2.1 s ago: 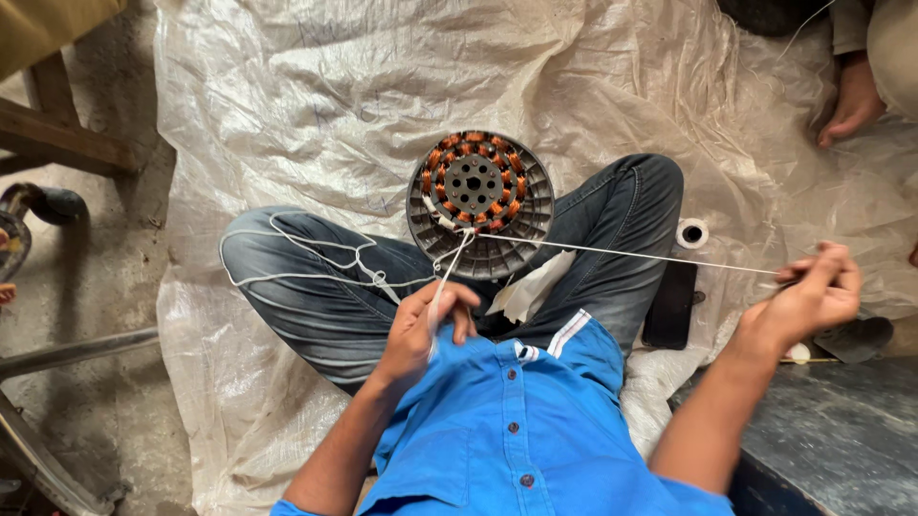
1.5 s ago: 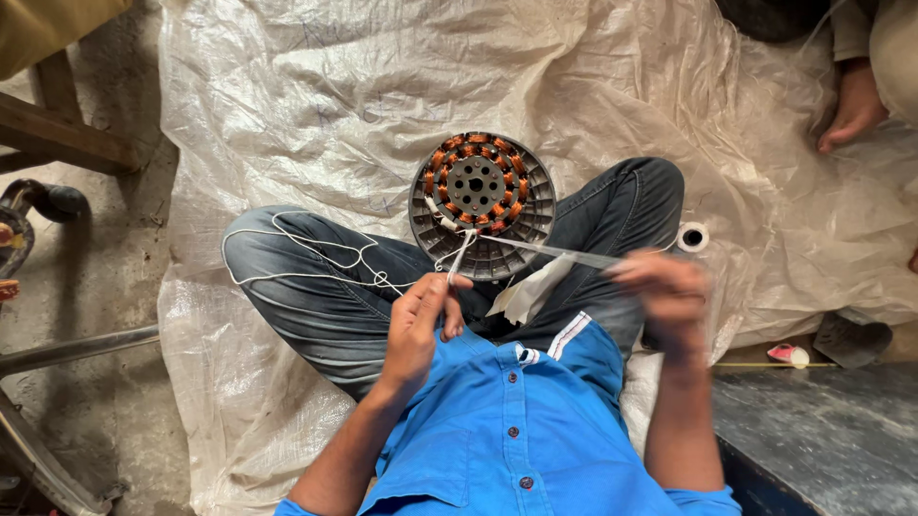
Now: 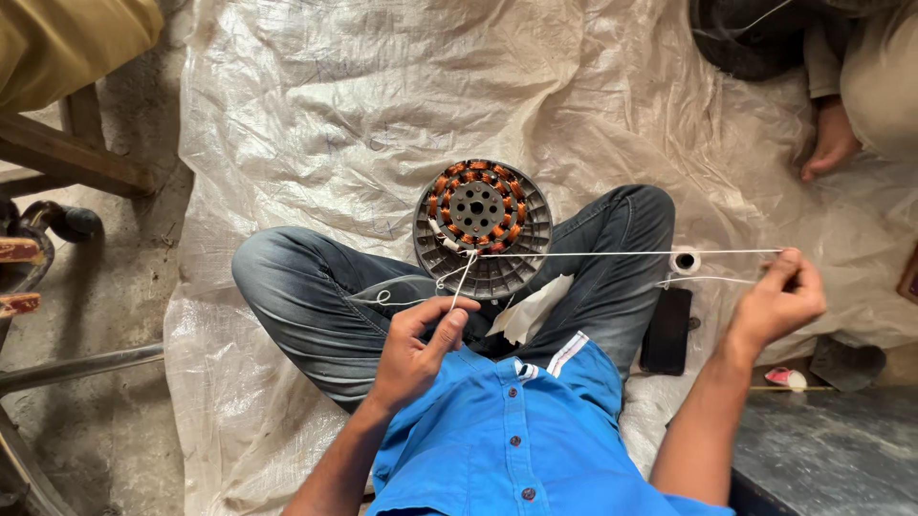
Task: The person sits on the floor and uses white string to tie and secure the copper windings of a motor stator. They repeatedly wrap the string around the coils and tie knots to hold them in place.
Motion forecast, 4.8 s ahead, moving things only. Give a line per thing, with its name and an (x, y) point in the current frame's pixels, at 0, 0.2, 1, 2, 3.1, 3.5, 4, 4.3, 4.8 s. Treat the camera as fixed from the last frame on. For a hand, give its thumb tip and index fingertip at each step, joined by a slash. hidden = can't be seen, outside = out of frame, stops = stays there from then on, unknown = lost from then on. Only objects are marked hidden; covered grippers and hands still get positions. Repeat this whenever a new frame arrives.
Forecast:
white string: (524, 255) (496, 264) (492, 273) (508, 260) (480, 243) (496, 260) (567, 251) (511, 263) (550, 261)
left hand: (466, 319)/(477, 311) (481, 332)/(491, 321) (487, 363)/(496, 363) (490, 177)/(479, 177) (474, 275)/(477, 249) (472, 266)/(474, 244) (473, 265)/(475, 245) (475, 268)/(478, 247) (468, 265)/(473, 246)
right hand: (767, 241)/(763, 245) (619, 264)/(631, 239) (540, 302)/(546, 276) (515, 335)/(505, 317) (483, 198)/(494, 154) (511, 282)/(522, 265) (773, 232)/(787, 235) (521, 282)/(532, 261) (601, 273)/(615, 254)

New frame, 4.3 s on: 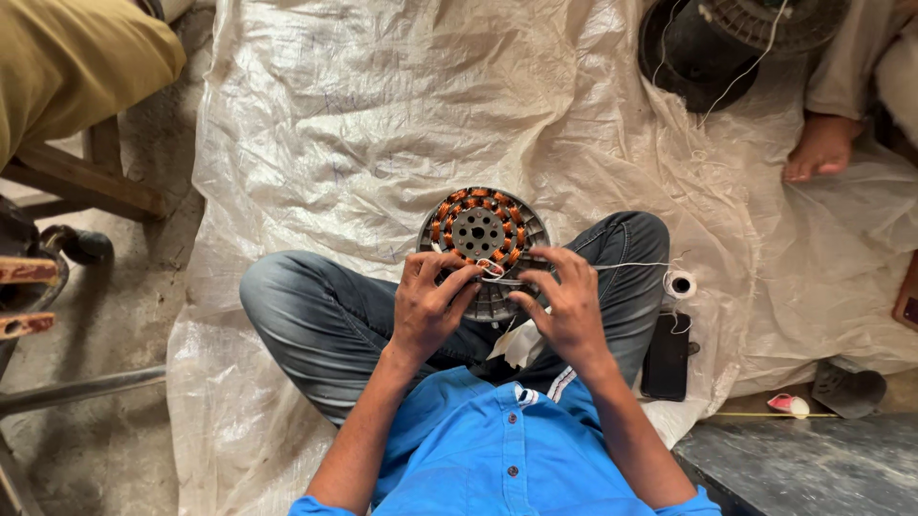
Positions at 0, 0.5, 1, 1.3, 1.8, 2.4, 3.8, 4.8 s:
white string: (509, 281) (547, 279) (494, 299) (484, 307) (466, 305) (475, 243) (477, 341) (454, 300)
left hand: (474, 285)/(477, 265) (467, 282)/(473, 264) (469, 284)/(470, 266) (462, 282)/(462, 264) (460, 279)/(463, 261) (468, 277)/(463, 262) (461, 373)/(456, 342) (429, 358)/(417, 314)
right hand: (519, 300)/(530, 279) (598, 292)/(612, 273) (498, 311)/(503, 300) (489, 323)/(487, 318) (466, 329)/(465, 320) (480, 218)/(487, 215) (533, 374)/(532, 366) (488, 356)/(486, 350)

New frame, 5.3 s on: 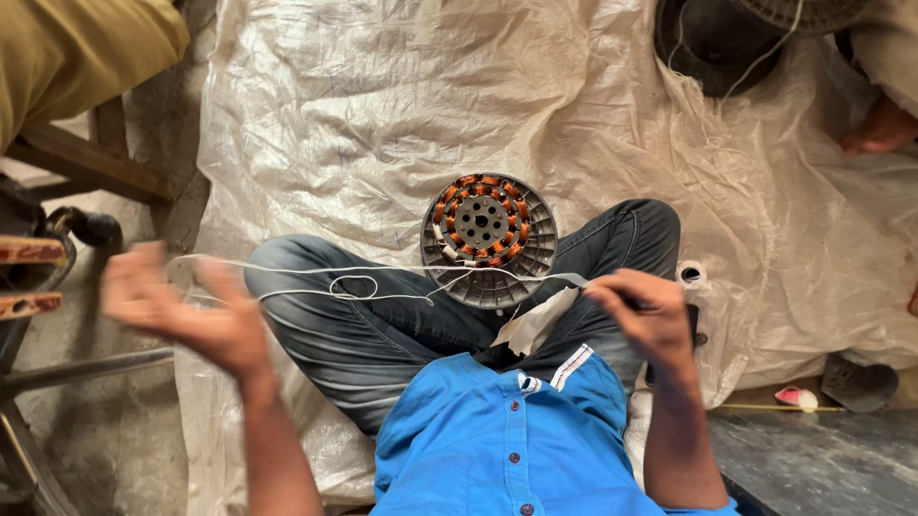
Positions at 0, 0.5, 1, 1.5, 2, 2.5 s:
white string: (394, 272) (412, 280) (396, 289) (380, 303) (399, 303) (389, 310)
left hand: (209, 254)/(155, 249) (318, 278)/(348, 264) (477, 329)/(484, 298) (503, 372)/(500, 337) (292, 276)/(262, 268) (479, 341)/(479, 333)
right hand: (584, 292)/(584, 286) (555, 293)/(556, 287) (501, 317)/(503, 308) (513, 366)/(518, 355) (573, 315)/(576, 307) (543, 341)/(542, 333)

